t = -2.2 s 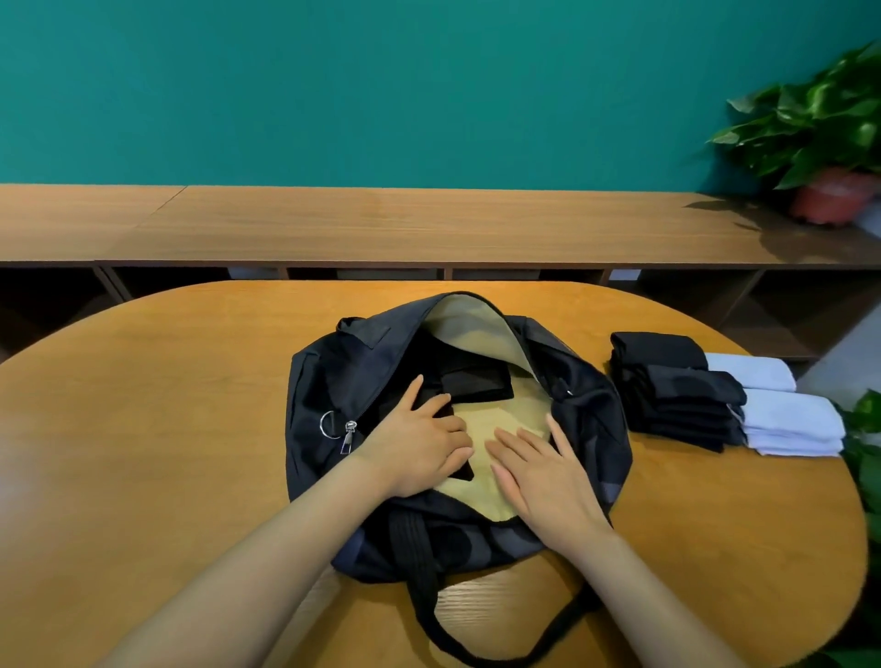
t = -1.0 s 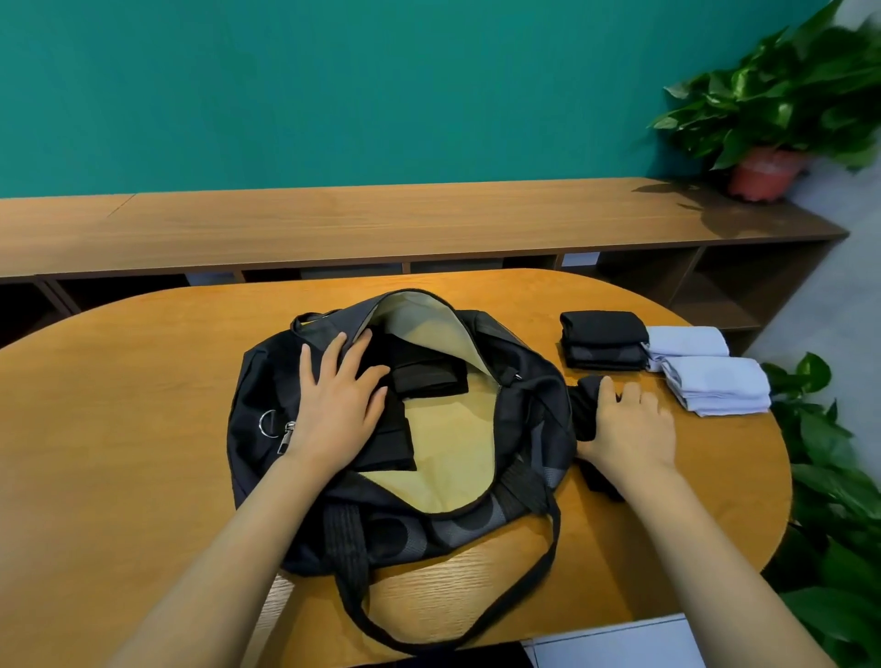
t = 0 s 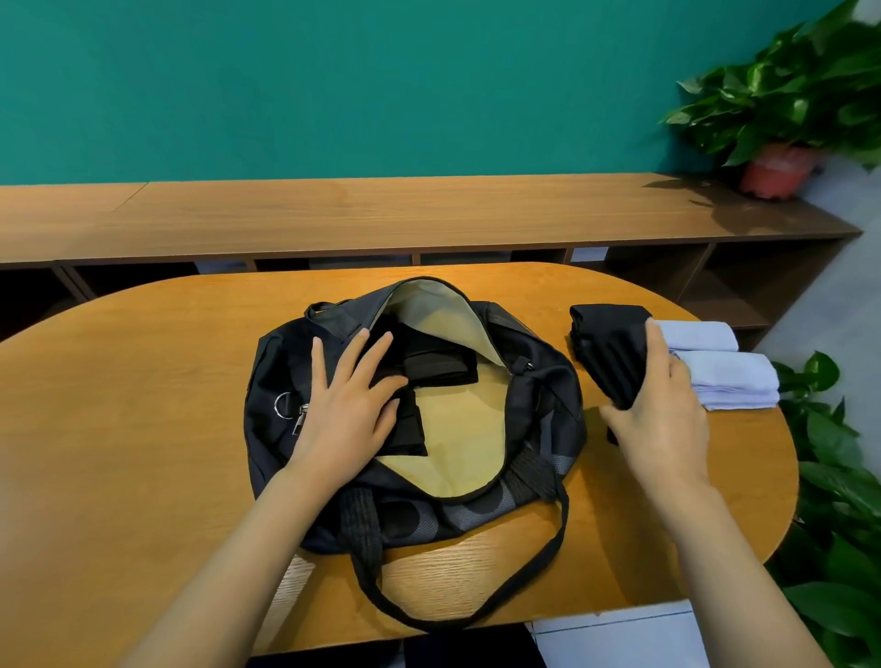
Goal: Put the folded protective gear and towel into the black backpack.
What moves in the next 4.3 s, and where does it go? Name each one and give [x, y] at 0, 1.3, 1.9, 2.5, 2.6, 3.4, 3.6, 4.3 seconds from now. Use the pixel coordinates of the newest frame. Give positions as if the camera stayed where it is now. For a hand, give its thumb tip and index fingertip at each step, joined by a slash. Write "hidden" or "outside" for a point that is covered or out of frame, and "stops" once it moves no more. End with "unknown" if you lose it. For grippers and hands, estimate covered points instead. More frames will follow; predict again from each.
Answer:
folded black protective pad: [622, 375] [433, 408] [447, 419] [445, 420] [445, 419] [420, 415] stops
left hand: [392, 399]/[400, 382] [392, 450]/[402, 428] [495, 428]/[497, 394] [456, 442]/[479, 395] [462, 452]/[481, 404] [427, 426]/[457, 422] [433, 423]/[456, 426] [441, 412]/[450, 419]
right hand: [602, 404]/[654, 320] [432, 413]/[448, 367] [484, 473]/[496, 437] [524, 458]/[509, 466] [523, 474]/[521, 480] [495, 477]/[493, 445] [496, 482]/[502, 466] [522, 318]/[523, 298]

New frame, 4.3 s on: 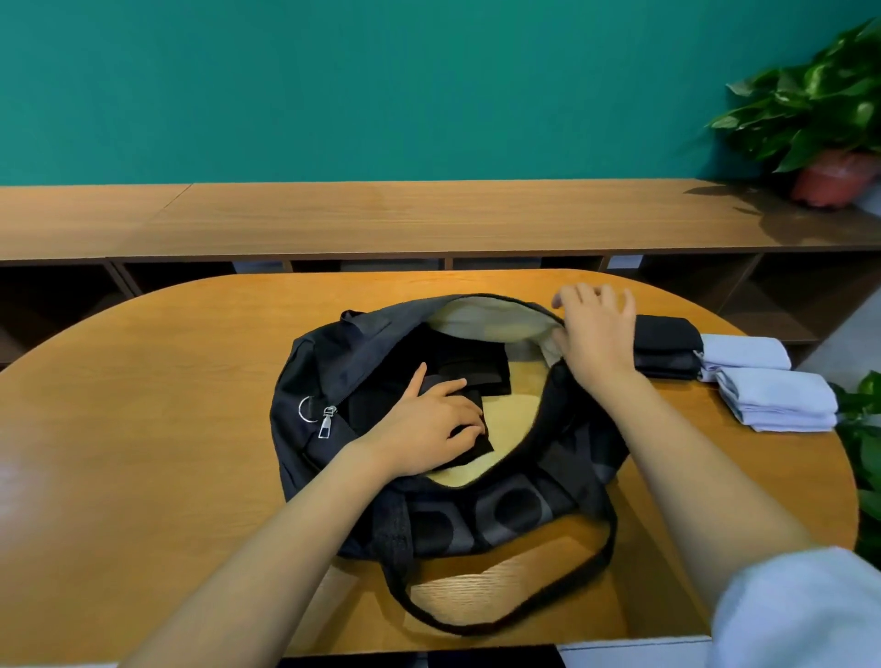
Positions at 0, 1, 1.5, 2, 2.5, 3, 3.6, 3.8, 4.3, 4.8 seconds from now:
folded black protective pad: [661, 347] [660, 345] [649, 388] [647, 412] [672, 368] [511, 394] [514, 426] [515, 428] [481, 411] [483, 397]
left hand: [476, 422]/[484, 428] [481, 414]/[494, 415] [486, 416]/[495, 417] [482, 415]/[494, 415] [480, 426]/[490, 422] [473, 436]/[450, 424] [516, 396]/[531, 382] [556, 415]/[549, 408] [519, 437]/[527, 435] [520, 426]/[528, 418]
right hand: [560, 328]/[561, 307] [621, 350]/[639, 313] [616, 385]/[648, 362] [610, 430]/[641, 364] [646, 374]/[687, 315] [495, 410]/[528, 353] [559, 447]/[540, 428] [557, 466]/[546, 451] [563, 458]/[561, 460] [515, 383]/[522, 355]

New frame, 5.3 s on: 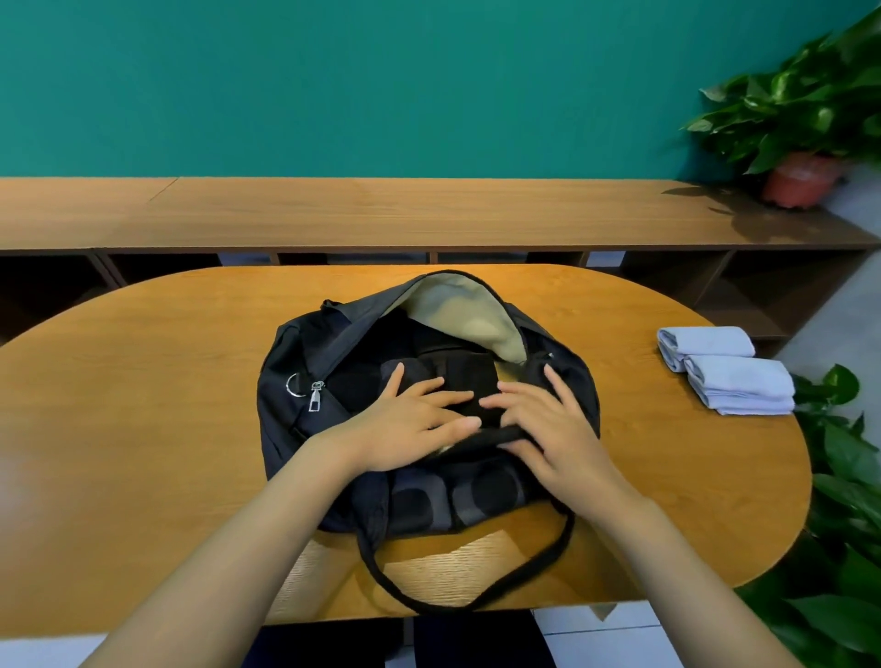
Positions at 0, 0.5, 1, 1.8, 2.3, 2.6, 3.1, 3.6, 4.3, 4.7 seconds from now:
small folded pale blue-white towel: [705, 344] [705, 344] [705, 344] [705, 344] [705, 344] [704, 346] [669, 371] [693, 331] [462, 300] [471, 316]
thick folded pale blue-white towel: [741, 384] [741, 384] [741, 384] [714, 392] [664, 423] [665, 417] [659, 424] stops
left hand: [472, 421]/[484, 419] [403, 430]/[369, 444] [479, 400]/[468, 407] [574, 389]/[560, 359] [632, 405]/[660, 379] [620, 406]/[645, 401] [620, 403]/[639, 394] [488, 309]/[503, 320] [457, 266]/[495, 249] [457, 290]/[504, 274]
right hand: [499, 433]/[496, 431] [465, 459]/[463, 412] [517, 428]/[516, 376] [674, 394]/[703, 377] [696, 361]/[694, 359] [697, 365]/[685, 326] [658, 388]/[670, 360] [688, 355]/[706, 308] [482, 344]/[472, 290] [468, 341]/[478, 297]

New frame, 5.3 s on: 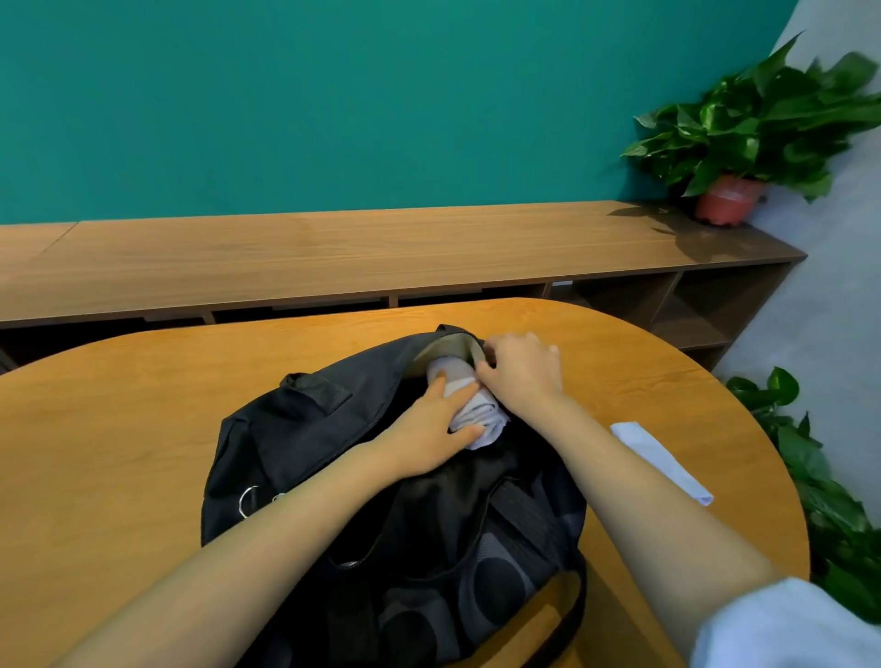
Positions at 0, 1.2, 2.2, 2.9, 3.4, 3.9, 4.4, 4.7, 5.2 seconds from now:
black duffel bag with LOOK lettering: [395, 503] [395, 509] [416, 480] [413, 509] stops
small folded pale blue-white towel: [471, 406] [483, 414] [482, 382] [510, 428] [510, 428] [510, 428] [510, 428] [510, 428] hidden
thick folded pale blue-white towel: [661, 468] [661, 468] [661, 468] [661, 468] [660, 481] [631, 471] [511, 404] [457, 393] [514, 434]
left hand: [483, 425]/[481, 373] [490, 453]/[502, 401] [483, 291]/[486, 290] [470, 468]/[480, 449] [499, 479]/[521, 447] [484, 473]/[485, 464] [484, 342]/[531, 398] [460, 375]/[448, 365] [528, 442]/[515, 442]
right hand: [475, 351]/[487, 360] [551, 490]/[536, 481] [418, 413]/[437, 380] [499, 468]/[503, 455] [604, 462]/[615, 430] [634, 490]/[628, 432] [532, 463]/[526, 403] [517, 487]/[515, 429] [564, 470]/[564, 470]

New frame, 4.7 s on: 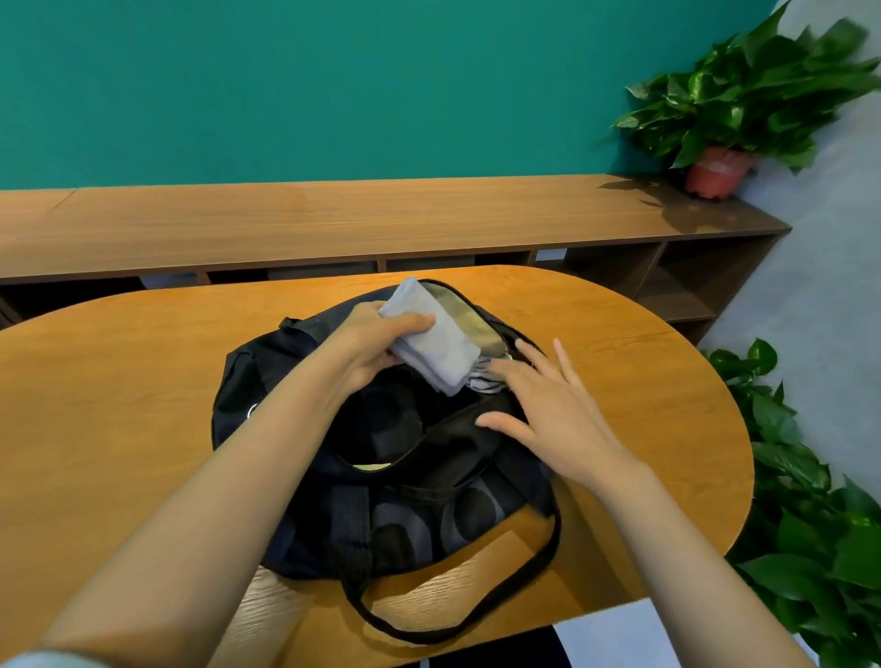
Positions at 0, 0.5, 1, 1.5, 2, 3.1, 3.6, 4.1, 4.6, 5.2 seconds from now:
black duffel bag with LOOK lettering: [383, 434] [388, 435] [390, 436] [391, 437] [393, 433] [401, 427] [397, 400] [390, 409] [406, 407] [413, 408]
thick folded pale blue-white towel: [431, 337] [485, 378] [479, 382] [488, 394] [491, 391] [474, 362] hidden hidden hidden hidden
left hand: [432, 318]/[424, 313] [496, 384]/[486, 386] [470, 364]/[473, 361] [457, 426]/[494, 436] [478, 396]/[498, 365] [250, 434]/[228, 443] [217, 329]/[182, 328] [199, 393]/[191, 362] [180, 364]/[165, 348] [224, 381]/[218, 351]
right hand: [477, 413]/[482, 369] [522, 401]/[525, 404] [477, 421]/[473, 395] [536, 422]/[531, 416] [483, 331]/[502, 327] [507, 370]/[503, 373] [517, 304]/[528, 283] [458, 327]/[449, 305] [193, 389]/[191, 352] [203, 338]/[210, 354]

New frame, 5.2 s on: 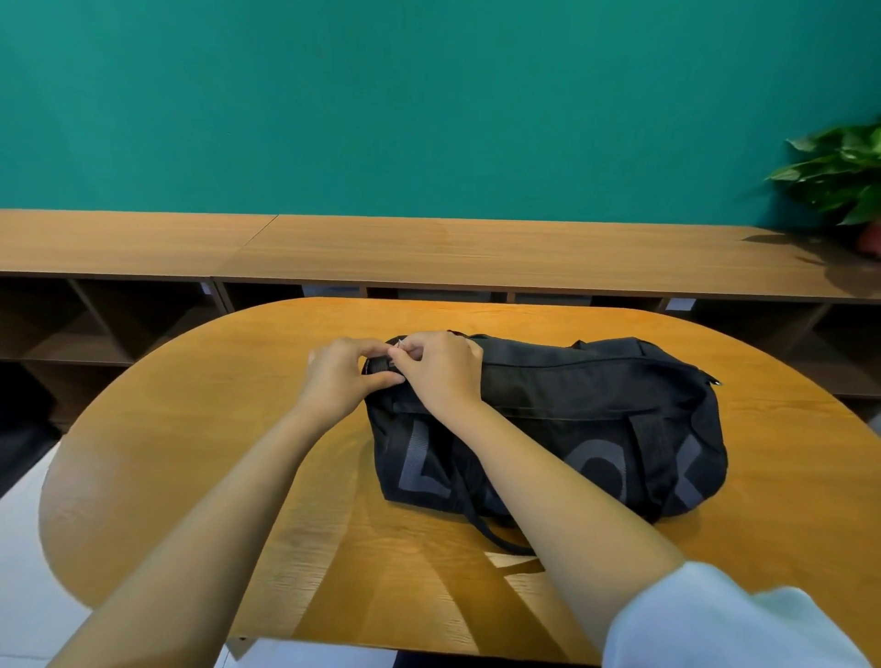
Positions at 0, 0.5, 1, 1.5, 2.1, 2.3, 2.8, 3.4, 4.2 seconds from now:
black duffel bag with LOOK lettering: [546, 427] [540, 426] [544, 430] [531, 428] [526, 426] [530, 428] [535, 423] [515, 260] [489, 225]
left hand: [400, 374]/[398, 349] [387, 363]/[386, 356] [443, 345]/[432, 328] [542, 347]/[537, 346] [541, 350]/[533, 348] [498, 353]/[487, 344] [424, 335]/[418, 342] [440, 183]/[435, 187] [448, 219]/[439, 205]
right hand: [395, 337]/[394, 351] [483, 338]/[482, 356] [574, 347]/[577, 356] [590, 343]/[594, 352] [713, 354]/[707, 360] [668, 362]/[667, 338] [642, 351]/[644, 343] [604, 190]/[605, 195] [523, 219]/[539, 205]

